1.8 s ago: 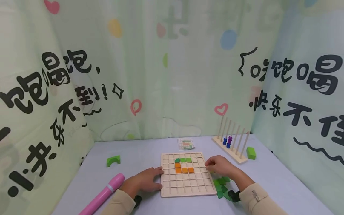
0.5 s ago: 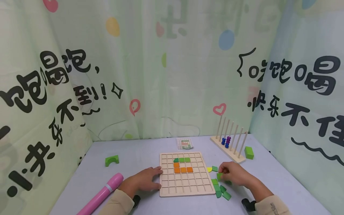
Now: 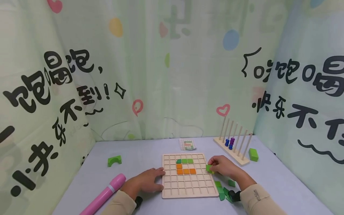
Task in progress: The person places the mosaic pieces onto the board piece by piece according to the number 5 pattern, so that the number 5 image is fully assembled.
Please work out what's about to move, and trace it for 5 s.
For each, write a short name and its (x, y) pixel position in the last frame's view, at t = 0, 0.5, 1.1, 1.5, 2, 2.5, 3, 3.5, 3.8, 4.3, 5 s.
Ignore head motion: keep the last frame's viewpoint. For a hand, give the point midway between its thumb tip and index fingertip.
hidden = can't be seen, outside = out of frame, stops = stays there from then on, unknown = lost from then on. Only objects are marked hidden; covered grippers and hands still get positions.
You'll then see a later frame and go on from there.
light green square tile: (209, 168) (198, 159) stops
yellow quarter-circle tile: (213, 171) (213, 171) (213, 171) (213, 171) (213, 171) (214, 172) (212, 165) (202, 167) (198, 170) stops
right hand: (213, 166) (203, 156) (200, 157) (204, 157) (216, 168) (217, 171) (215, 166) (207, 166) (204, 167) (203, 168) (210, 169)

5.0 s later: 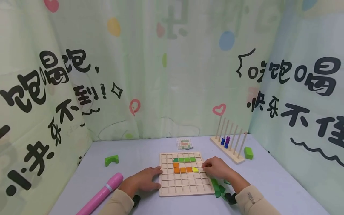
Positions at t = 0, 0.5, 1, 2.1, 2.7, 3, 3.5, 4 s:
green square tile: (214, 169) (214, 169) (215, 169) (197, 174) stops
right hand: (207, 167) (221, 167) (219, 167) (201, 171) (202, 171) (202, 171) (218, 172) (229, 178)

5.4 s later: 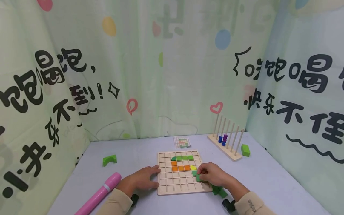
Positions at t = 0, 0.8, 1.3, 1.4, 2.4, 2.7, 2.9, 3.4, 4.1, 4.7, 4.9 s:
dark green quarter-circle tile: (219, 186) (219, 186) (219, 186) (219, 186) (220, 185) (218, 183) (218, 182) (215, 175) (199, 184) stops
right hand: (203, 175) (199, 175) (208, 168) (211, 168) (224, 184) (223, 183) (223, 181) (219, 174) (204, 180) (201, 182) (203, 178)

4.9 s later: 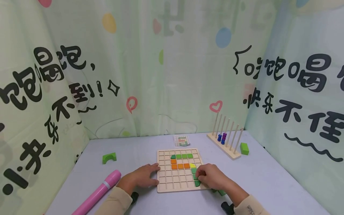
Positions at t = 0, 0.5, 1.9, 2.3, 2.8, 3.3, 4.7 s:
green square tile: (213, 182) (213, 182) (211, 179) (195, 180) (190, 183) stops
right hand: (202, 176) (216, 172) (216, 176) (201, 178) (195, 180) (194, 182) (227, 189)

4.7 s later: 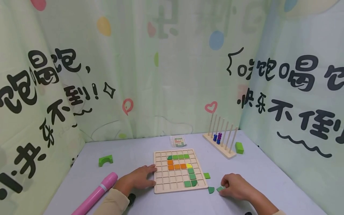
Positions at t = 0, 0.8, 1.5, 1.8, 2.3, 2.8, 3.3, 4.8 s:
green square tile: (220, 189) (211, 183) (184, 182) (181, 183) stops
dark green quarter-circle tile: (211, 190) (211, 190) (211, 190) (211, 190) (211, 190) (211, 190) (210, 189) (185, 182)
right hand: (223, 188) (215, 180) (188, 180) (185, 180) (185, 181) (197, 178) (213, 187) (189, 180)

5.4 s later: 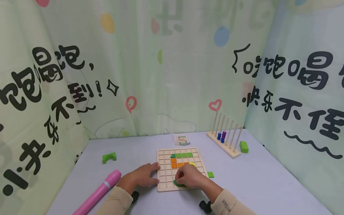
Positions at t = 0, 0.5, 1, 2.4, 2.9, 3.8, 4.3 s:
light green square tile: (211, 174) (211, 174) hidden (208, 170) (194, 172) (176, 176) (176, 177)
right hand: (181, 180) (181, 180) (197, 175) (212, 169) (199, 170) (182, 173) (181, 174)

